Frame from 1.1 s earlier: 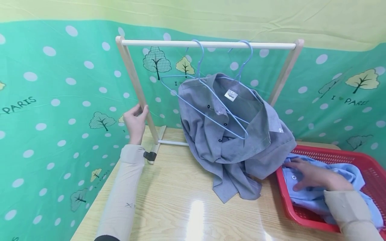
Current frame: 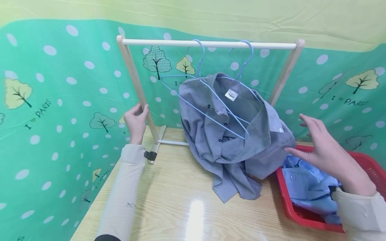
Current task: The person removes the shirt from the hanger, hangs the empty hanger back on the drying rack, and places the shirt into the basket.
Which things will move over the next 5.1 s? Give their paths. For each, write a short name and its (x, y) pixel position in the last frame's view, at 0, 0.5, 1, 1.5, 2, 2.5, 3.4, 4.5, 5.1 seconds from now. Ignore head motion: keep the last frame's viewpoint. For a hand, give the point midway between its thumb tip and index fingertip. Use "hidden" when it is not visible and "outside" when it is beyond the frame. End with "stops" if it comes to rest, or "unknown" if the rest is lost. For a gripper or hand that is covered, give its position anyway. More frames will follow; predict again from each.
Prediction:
blue wire hanger: (236, 100) (236, 100) (236, 100) (235, 100) (234, 100) (234, 101) (241, 94) (244, 107) (241, 116)
right hand: (293, 134) (279, 116) (269, 111) (262, 112) (264, 111) (266, 109) (277, 105) (280, 118) (278, 127)

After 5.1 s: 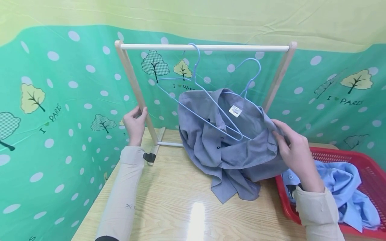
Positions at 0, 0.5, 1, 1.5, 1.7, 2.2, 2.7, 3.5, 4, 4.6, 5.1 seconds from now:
grey shirt: (232, 144) (230, 147) (227, 149) (225, 151) (224, 151) (221, 154) (218, 156) (215, 160) stops
blue wire hanger: (237, 116) (235, 122) (232, 127) (229, 130) (228, 132) (224, 135) (219, 141) (213, 149) (212, 151) stops
left hand: (142, 105) (141, 105) (141, 106) (141, 105) (142, 105) (141, 105) (141, 105) (141, 105) (141, 105) (139, 104) (135, 113)
right hand: (272, 127) (270, 131) (267, 135) (262, 138) (260, 139) (255, 142) (250, 147) (242, 155) (241, 158) stops

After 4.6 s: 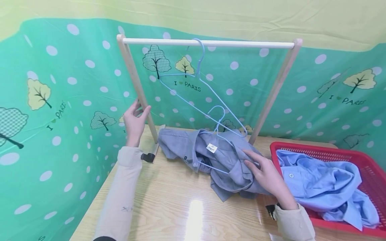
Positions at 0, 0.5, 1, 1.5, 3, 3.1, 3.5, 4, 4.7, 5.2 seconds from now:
blue wire hanger: (213, 150) (212, 150) (211, 152) (210, 154) (207, 159) (207, 159) (206, 160) (205, 160) (204, 161) (201, 161)
left hand: (140, 101) (137, 110) (167, 130) (173, 142) (196, 144) (197, 144) (198, 145) (196, 146) (196, 148) (191, 148)

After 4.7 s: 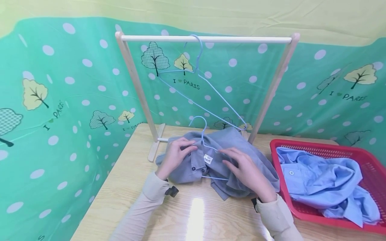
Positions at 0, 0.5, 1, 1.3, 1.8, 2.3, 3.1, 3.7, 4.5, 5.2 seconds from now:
grey shirt: (217, 164) (216, 164) (214, 164) (214, 163) (212, 162) stops
blue wire hanger: (203, 159) (200, 159) (195, 157) (194, 156) (191, 155) (190, 154) stops
left hand: (195, 146) (190, 146) (186, 144) (184, 145) (181, 142) (180, 141) stops
right hand: (219, 158) (224, 159) (229, 159) (233, 159) (237, 160) (235, 158) (237, 159) (241, 162) (242, 163) (238, 165)

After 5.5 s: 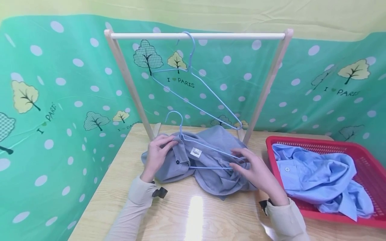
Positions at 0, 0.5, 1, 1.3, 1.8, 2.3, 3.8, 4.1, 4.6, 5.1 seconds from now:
blue wire hanger: (183, 152) (186, 153) (186, 153) (187, 153) (189, 154) (191, 154) (200, 156) (201, 156) (205, 156) (207, 156)
left hand: (173, 140) (177, 141) (178, 141) (177, 142) (177, 142) (176, 143) (169, 150) (166, 151) (163, 152) (159, 153)
right hand: (229, 160) (229, 158) (229, 160) (230, 158) (234, 159) (235, 159) (243, 163) (244, 162) (247, 162) (250, 161)

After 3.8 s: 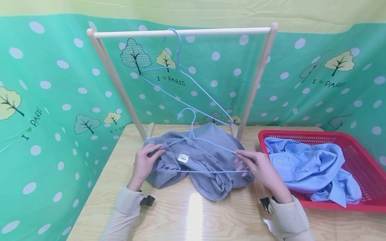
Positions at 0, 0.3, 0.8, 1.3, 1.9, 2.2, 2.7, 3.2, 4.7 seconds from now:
blue wire hanger: (193, 154) (194, 154) (197, 154) (200, 154) (202, 153) (204, 153) (207, 154) (210, 153) (221, 152)
left hand: (161, 149) (159, 150) (155, 152) (152, 153) (152, 154) (152, 155) (150, 155) (154, 159) (142, 157)
right hand: (235, 159) (236, 158) (240, 158) (242, 157) (245, 156) (247, 156) (252, 155) (254, 155) (268, 155)

